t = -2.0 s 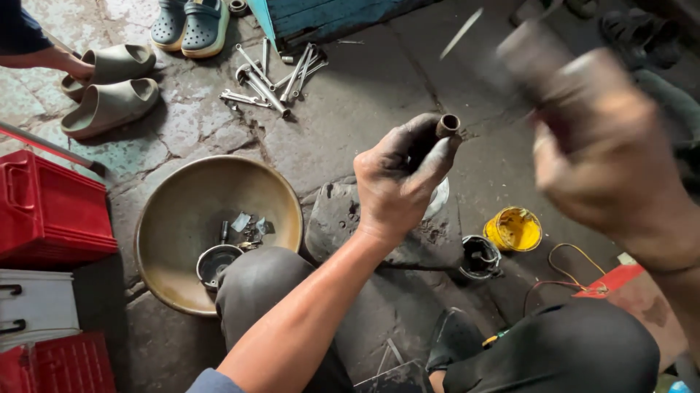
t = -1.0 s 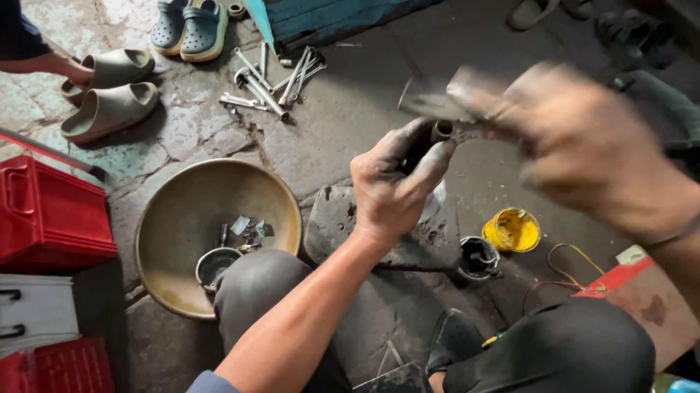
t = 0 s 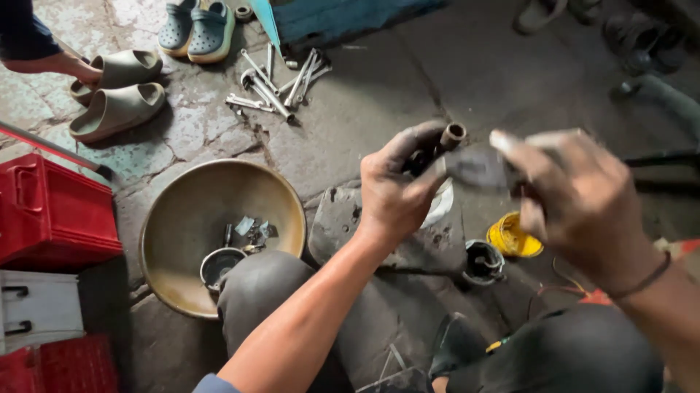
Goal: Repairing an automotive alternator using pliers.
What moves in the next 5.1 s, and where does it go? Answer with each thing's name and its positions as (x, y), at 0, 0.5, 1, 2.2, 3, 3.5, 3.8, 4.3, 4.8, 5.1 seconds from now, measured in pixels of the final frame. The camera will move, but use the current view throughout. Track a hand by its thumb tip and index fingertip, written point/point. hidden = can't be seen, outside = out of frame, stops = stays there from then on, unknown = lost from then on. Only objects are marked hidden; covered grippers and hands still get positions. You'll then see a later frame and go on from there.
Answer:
red-handled pliers: (501, 177) (494, 173) (566, 129) (505, 148) (565, 115) (475, 229) (459, 242) (510, 212) (501, 157) (503, 158)
left hand: (456, 158)/(448, 128) (459, 159)/(453, 129) (454, 153)/(448, 128) (451, 157)/(447, 130) (451, 160)/(446, 135) (448, 155)/(453, 139) (437, 151)/(453, 133) (430, 152)/(447, 135) (453, 169)/(455, 158) (454, 170)/(453, 161)
right hand: (513, 190)/(497, 140) (531, 184)/(503, 131) (534, 162)/(538, 136) (542, 169)/(520, 116) (564, 165)/(542, 118) (479, 244)/(480, 224) (467, 262)/(467, 239) (506, 231)/(512, 210) (542, 186)/(513, 117) (541, 192)/(522, 122)

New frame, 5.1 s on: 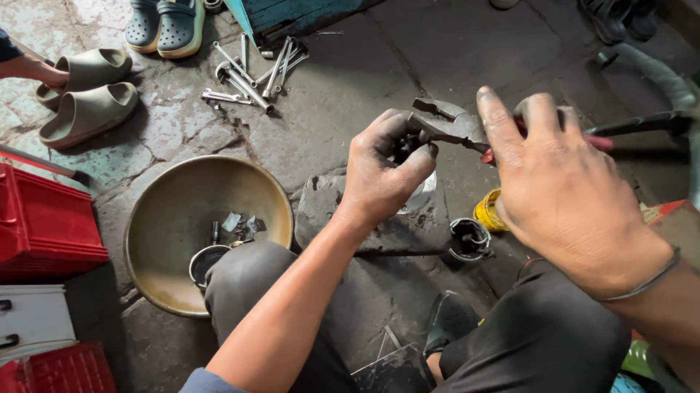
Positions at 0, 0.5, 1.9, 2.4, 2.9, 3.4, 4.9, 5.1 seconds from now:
red-handled pliers: (476, 134) (479, 146) (470, 155) (475, 157) (479, 152) (499, 140) (475, 133) (474, 135)
motor shaft assembly with pinion gear and silver flange: (413, 169) (412, 172) (405, 177) (407, 176) (413, 174) (425, 153) (418, 153) (418, 155)
left hand: (427, 150)/(426, 141) (429, 155)/(427, 145) outside/(438, 5) (472, 22)/outside (426, 136)/(437, 86) (450, 174)/(433, 127) (437, 168)/(407, 123) (438, 169)/(408, 125)
right hand: (515, 167)/(492, 95) (521, 183)/(499, 113) (498, 176)/(468, 117) (492, 180)/(465, 121) (500, 180)/(477, 115) (484, 174)/(490, 103) (503, 159)/(476, 101) (508, 157)/(473, 101)

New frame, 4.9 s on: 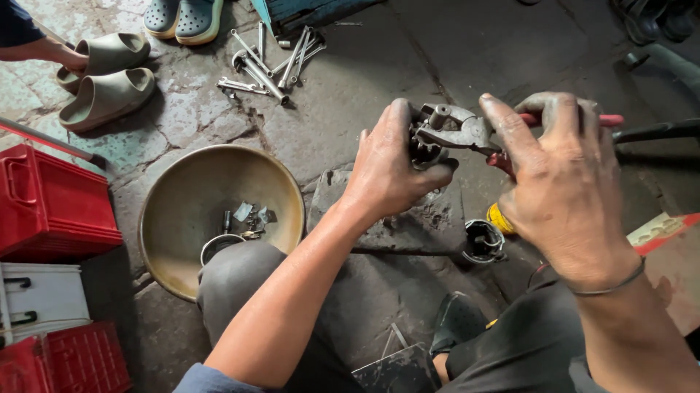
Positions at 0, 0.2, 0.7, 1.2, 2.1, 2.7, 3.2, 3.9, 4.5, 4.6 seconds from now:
motor shaft assembly with pinion gear and silver flange: (427, 153) (427, 155) (427, 157) (426, 160) (425, 161) (429, 168) stops
left hand: (446, 169)/(417, 122) (447, 170)/(417, 123) (446, 170)/(415, 127) (446, 176)/(416, 128) (443, 171)/(412, 133) (445, 184)/(422, 139) (443, 192)/(428, 146) stops
right hand: (515, 162)/(489, 100) (521, 160)/(485, 100) (520, 165)/(486, 108) (532, 143)/(507, 83) (518, 135)/(504, 100) (522, 149)/(502, 92) (519, 148)/(503, 97) (517, 129)/(507, 116) (512, 140)/(512, 122) (514, 138)/(514, 125)

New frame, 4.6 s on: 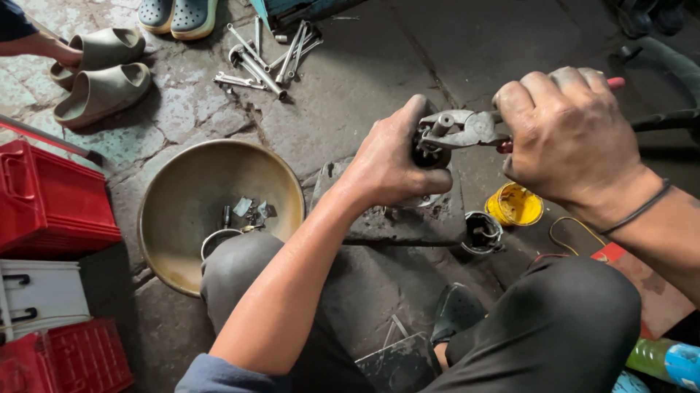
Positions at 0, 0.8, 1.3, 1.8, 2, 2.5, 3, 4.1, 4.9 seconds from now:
red-handled pliers: (492, 129) (487, 136) (491, 128) (498, 132) (501, 133) (502, 131) (511, 141) (519, 117) (502, 109)
motor shaft assembly with pinion gear and silver flange: (429, 158) (423, 165) (426, 165) (420, 163) (421, 166) (429, 164) (437, 164) (440, 162) (445, 154)
left hand: (444, 175)/(427, 128) (473, 164)/(442, 136) (487, 150)/(469, 115) (477, 149)/(460, 114) (481, 148)/(461, 111) (484, 142)/(457, 110) (486, 153)/(457, 102) (463, 150)/(454, 117) (479, 125)/(482, 88)
right hand: (514, 121)/(513, 108) (514, 130)/(505, 101) (515, 152)/(515, 116) (556, 187)/(555, 90) (557, 188)/(558, 95) (545, 174)/(551, 101) (560, 202)/(567, 103) (479, 148)/(504, 111) (474, 140)/(480, 113)

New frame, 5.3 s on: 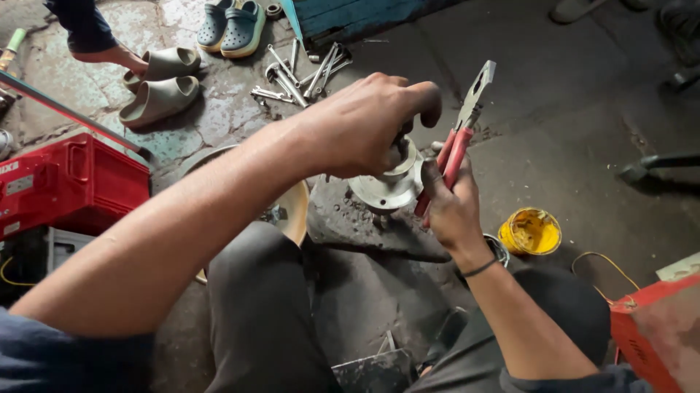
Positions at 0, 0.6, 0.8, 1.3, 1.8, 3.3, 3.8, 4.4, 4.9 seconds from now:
red-handled pliers: (459, 136) (448, 124) (441, 118) (441, 98) (448, 70) (469, 101) (454, 101) (458, 101) (462, 100)
motor shaft assembly with pinion gear and silver flange: (389, 178) (379, 158) (371, 158) (364, 165) (375, 176) (414, 197) (418, 200) stops
left hand: (394, 151)/(423, 113) (385, 121)/(377, 80) (371, 84)/(364, 78) (347, 77)/(351, 92) (350, 77)/(368, 103) (431, 185)/(433, 159) (436, 198)/(428, 174) (443, 201)/(431, 174) (440, 191)/(429, 165)
right hand: (428, 161)/(437, 145) (414, 157)/(425, 148) (406, 148)/(423, 140) (402, 136)/(417, 128) (416, 126)/(421, 110) (450, 150)/(449, 143) (456, 163)/(461, 164) (463, 168)/(466, 171) (460, 156)/(465, 162)

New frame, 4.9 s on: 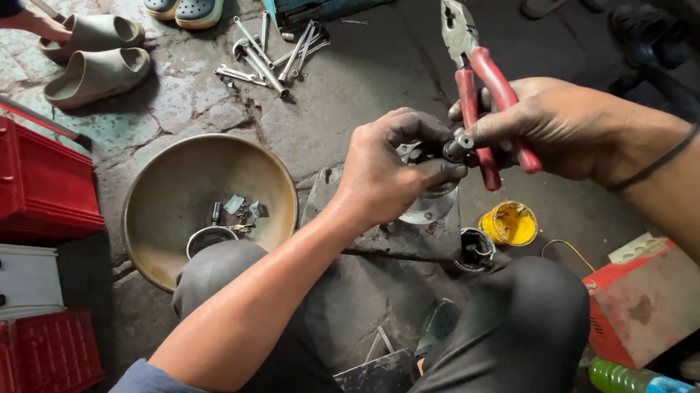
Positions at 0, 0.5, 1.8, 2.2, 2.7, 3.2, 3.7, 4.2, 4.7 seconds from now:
red-handled pliers: (479, 74) (488, 68) (505, 150) (486, 164) (512, 173) (485, 170) (494, 159) (482, 167) (493, 157)
motor shaft assembly with pinion gear and silver flange: (432, 177) (430, 173) (418, 171) (410, 169) (441, 157) (428, 152) (434, 139) (417, 143) (433, 140)
left hand: (457, 170)/(446, 142) (453, 159)/(447, 133) (427, 141)/(426, 117) (408, 108)/(409, 97) (455, 178)/(445, 134) (450, 169)/(441, 124) (462, 166)/(422, 120) (441, 176)/(424, 126) (452, 161)/(433, 103)
right hand: (474, 134)/(475, 141) (471, 130)/(459, 121) (555, 202)/(558, 118) (520, 203)/(530, 142) (528, 223)/(548, 154) (513, 224)/(524, 156) (507, 219)/(531, 149) (499, 216)/(504, 158) (515, 214)/(521, 141)

